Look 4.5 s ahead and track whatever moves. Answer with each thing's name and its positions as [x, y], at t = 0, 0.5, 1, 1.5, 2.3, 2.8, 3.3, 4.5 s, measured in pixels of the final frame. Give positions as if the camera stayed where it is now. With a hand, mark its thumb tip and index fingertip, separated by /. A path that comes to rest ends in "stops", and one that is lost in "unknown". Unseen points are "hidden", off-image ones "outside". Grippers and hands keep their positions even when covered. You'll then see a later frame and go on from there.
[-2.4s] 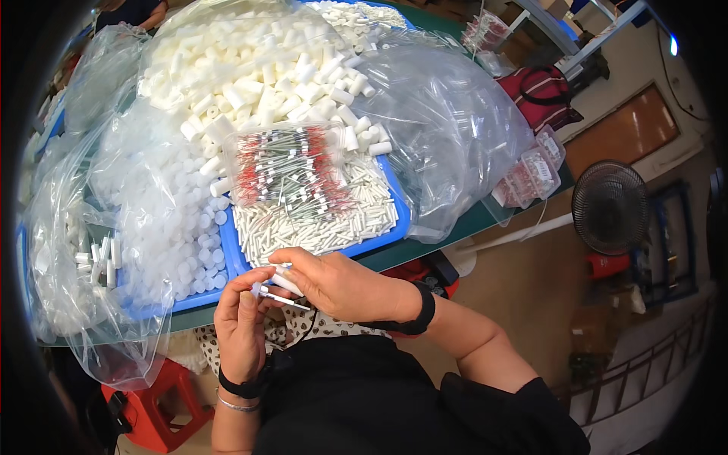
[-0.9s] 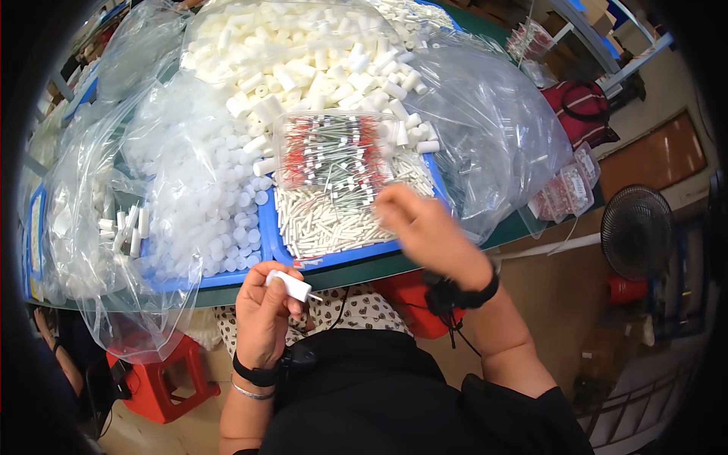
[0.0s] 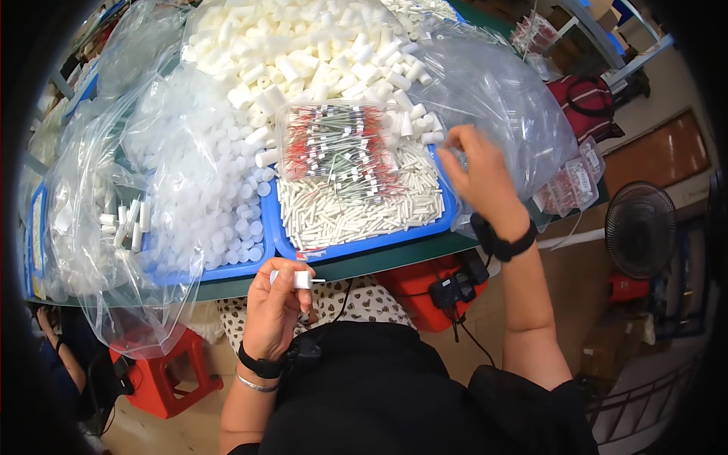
translucent cap with sleeved wire: [276, 278] [282, 277] [309, 288] [307, 278] [297, 269] [291, 264] hidden hidden
white foam cylinder: [300, 280] [311, 272] [325, 285] [321, 272] [310, 272] [311, 269] [299, 271] [132, 210]
clear plastic tube: hidden [325, 271] [335, 283] [325, 273] [311, 277] [312, 273] [298, 274] hidden
left hand: [282, 266]/[298, 272] [291, 264]/[300, 261] [347, 295]/[332, 250] [297, 266]/[326, 238] [280, 262]/[310, 234] [268, 263]/[302, 233] [271, 256]/[308, 235] [141, 241]/[161, 214]
right hand: [443, 157]/[448, 146] [337, 284]/[333, 264] [331, 292]/[317, 275] [321, 284]/[315, 261] [302, 279]/[298, 261] [299, 276]/[295, 264] [295, 279]/[296, 279] [347, 207]/[337, 191]

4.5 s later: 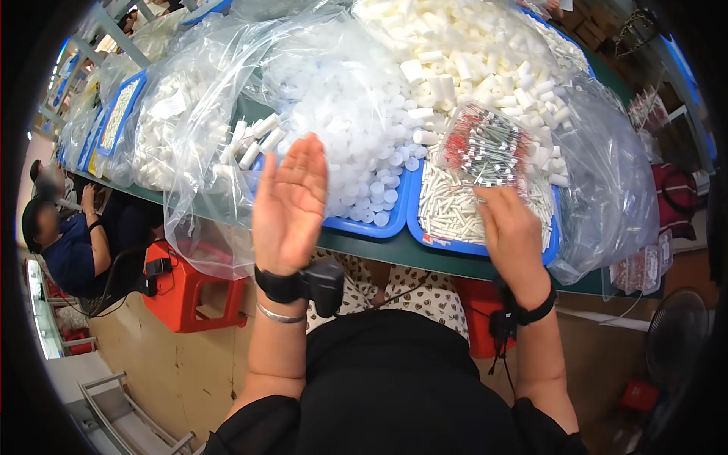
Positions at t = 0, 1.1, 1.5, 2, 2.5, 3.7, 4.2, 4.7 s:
translucent round cap: hidden [403, 202] [403, 229] [415, 235] [428, 243] [386, 207] stops
thin wire with red tip: hidden hidden [433, 242] [433, 242] [433, 244] [403, 215] stops
left hand: [269, 158]/[304, 142] [393, 201]/[409, 192] [386, 216]/[415, 223] [406, 227]/[420, 225] [415, 239]/[433, 236] [374, 207]/[391, 198] stops
right hand: [483, 211]/[480, 194] [476, 220]/[467, 199] [441, 257]/[446, 253] [445, 253]/[451, 250] [439, 252]/[441, 247] [448, 218]/[448, 213] [449, 231]/[449, 226] [448, 231]/[448, 224]

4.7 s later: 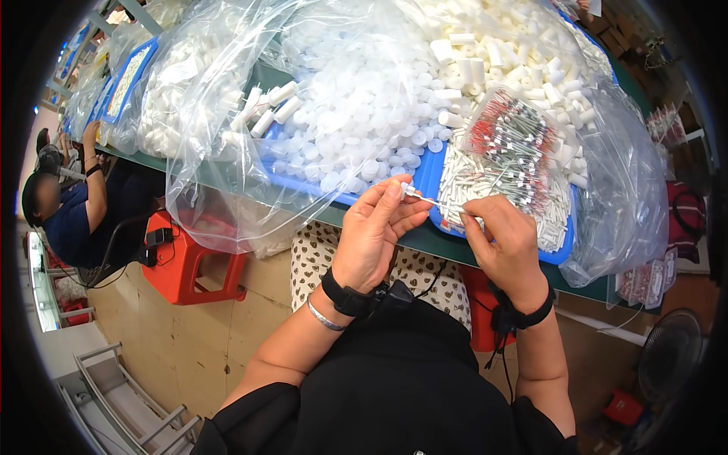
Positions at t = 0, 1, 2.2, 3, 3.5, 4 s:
translucent round cap: [407, 189] [438, 216] [443, 210] [451, 219] [449, 227] [455, 234]
thin wire with red tip: [425, 198] [443, 220] [452, 221] [457, 233] [457, 241] [458, 248]
thin white sleeve: [454, 208] hidden [462, 231] [465, 248] [465, 254] [461, 258]
white foam cylinder: hidden hidden [570, 160] [518, 207] [471, 246] [462, 249]
left hand: [393, 185]/[409, 179] [430, 214]/[444, 207] [429, 204]/[446, 201] [436, 211]/[459, 207] [439, 222]/[456, 218] [450, 240]/[462, 224]
right hand: [469, 218]/[470, 210] [446, 229]/[450, 225] [561, 166]/[563, 163] [523, 217]/[524, 197] [467, 253]/[468, 240] [469, 253]/[473, 244]

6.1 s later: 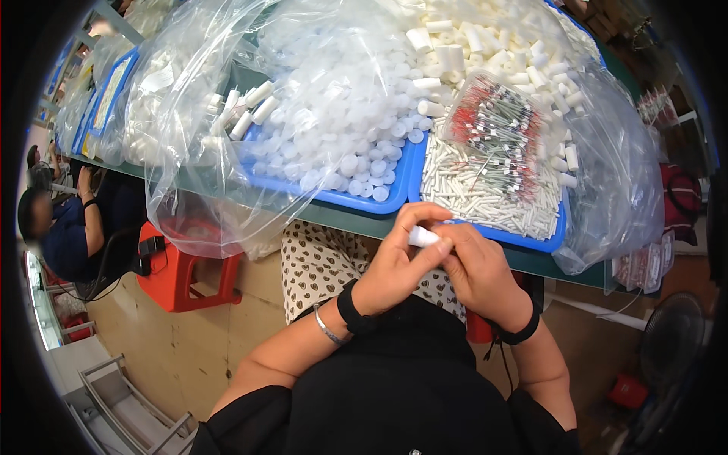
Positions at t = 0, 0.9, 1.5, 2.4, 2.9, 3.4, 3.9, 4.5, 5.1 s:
translucent round cap: [413, 237] [424, 230] [423, 226] [421, 219] [379, 195] hidden hidden hidden hidden
white foam cylinder: [425, 238] [435, 237] [432, 235] [427, 233] [395, 211] [260, 94] stops
clear plastic tube: [436, 241] [440, 241] [436, 239] [429, 243] [398, 221] hidden hidden hidden hidden
thin wire with red tip: hidden hidden hidden hidden hidden hidden [496, 169] [457, 210] [434, 217]
left hand: [445, 242]/[445, 220] [410, 215]/[445, 200] [409, 210]/[447, 200] [406, 199]/[446, 195] [351, 174]/[398, 169] [384, 192]/[387, 172] [389, 184]/[392, 178] [388, 166]/[387, 159] [385, 189]/[409, 182]
right hand: [439, 253]/[438, 232] [423, 246]/[433, 226] [424, 239]/[432, 221] [436, 221]/[413, 237] [398, 259]/[409, 219] [494, 182]/[486, 168] [491, 177]/[498, 165] [462, 211]/[469, 203] [449, 221]/[454, 216]

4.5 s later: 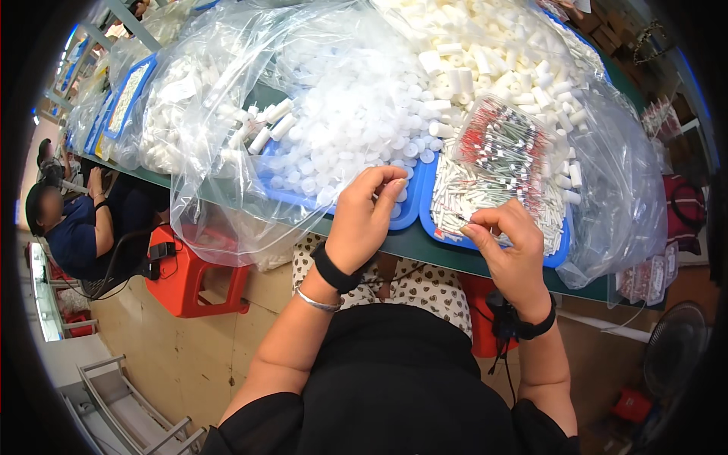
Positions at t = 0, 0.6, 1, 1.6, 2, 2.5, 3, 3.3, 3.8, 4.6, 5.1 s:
translucent round cap: hidden [412, 213] [419, 217] [441, 227] [411, 213] [411, 209] [409, 201] [435, 219] [447, 227] [430, 224] [451, 248]
thin wire with red tip: [465, 227] [444, 233] [445, 231] [446, 231] [429, 225] [426, 220] [427, 209] [445, 224] [456, 237] [440, 234] [456, 263]
thin white sleeve: hidden hidden hidden hidden hidden hidden [454, 218] [460, 229] [469, 247] [452, 244] [463, 278]
white foam cylinder: hidden hidden hidden hidden hidden hidden hidden hidden [572, 181] [567, 172] [468, 262]
left hand: [401, 185]/[400, 178] [398, 206]/[420, 200] [407, 210]/[426, 202] [426, 222]/[445, 220] [401, 209]/[415, 202] [399, 204]/[413, 196] [398, 199]/[412, 188] [428, 221]/[435, 202] [434, 223]/[444, 215] [421, 217]/[439, 213] [441, 242]/[458, 238]
right hand: [470, 228]/[477, 220] [458, 237]/[462, 232] [460, 236]/[465, 232] [450, 237]/[456, 235] [458, 215]/[458, 207] [464, 201]/[464, 199] [464, 227]/[466, 219] [454, 233]/[449, 228] [471, 242]/[477, 220] [565, 185]/[563, 181] [467, 260]/[456, 239]

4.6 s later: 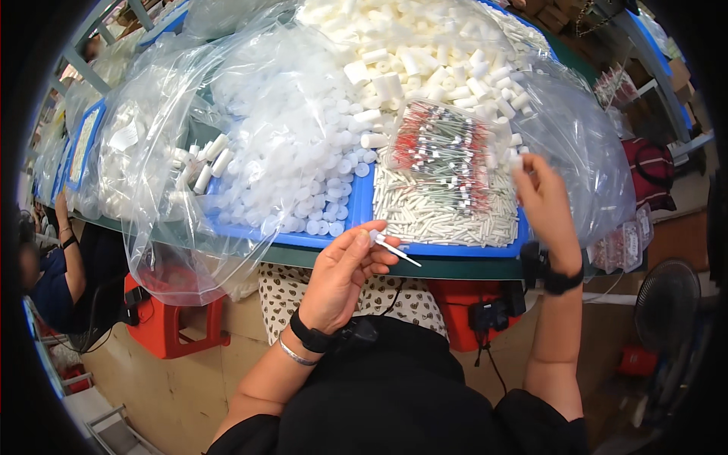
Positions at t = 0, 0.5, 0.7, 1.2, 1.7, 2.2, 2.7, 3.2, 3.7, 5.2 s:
translucent round cap: [375, 237] [399, 258] [401, 257] [397, 257] [366, 254] [362, 250] [358, 252] [376, 263] [380, 259] [375, 247]
thin wire with red tip: [387, 245] [407, 272] [408, 270] [406, 267] hidden hidden hidden hidden hidden hidden
thin white sleeve: [400, 254] [416, 286] [418, 285] [414, 279] hidden hidden hidden hidden hidden hidden
white foam cylinder: [515, 162] [413, 271] [411, 271] [410, 269] [400, 265] [404, 258] [381, 257] [384, 265] [388, 264] [377, 257]
clear plastic tube: hidden hidden hidden hidden hidden [492, 206] [439, 256] [409, 269] [404, 263] [391, 257]
left hand: [364, 232]/[385, 224] [387, 253]/[406, 246] [386, 250]/[405, 249] [399, 266]/[408, 246] [377, 255]/[386, 243] [376, 245]/[388, 248] [375, 244]/[382, 245] [400, 268]/[405, 247] [375, 242]/[407, 222] [357, 239]/[393, 220]
right hand: [516, 175]/[514, 170] [419, 267]/[405, 247] [411, 272]/[405, 250] [420, 271]/[419, 263] [540, 205]/[541, 203] [496, 224]/[502, 202] [432, 273]/[437, 246] [408, 280]/[408, 262] [387, 273]/[393, 248] [380, 261]/[383, 244]

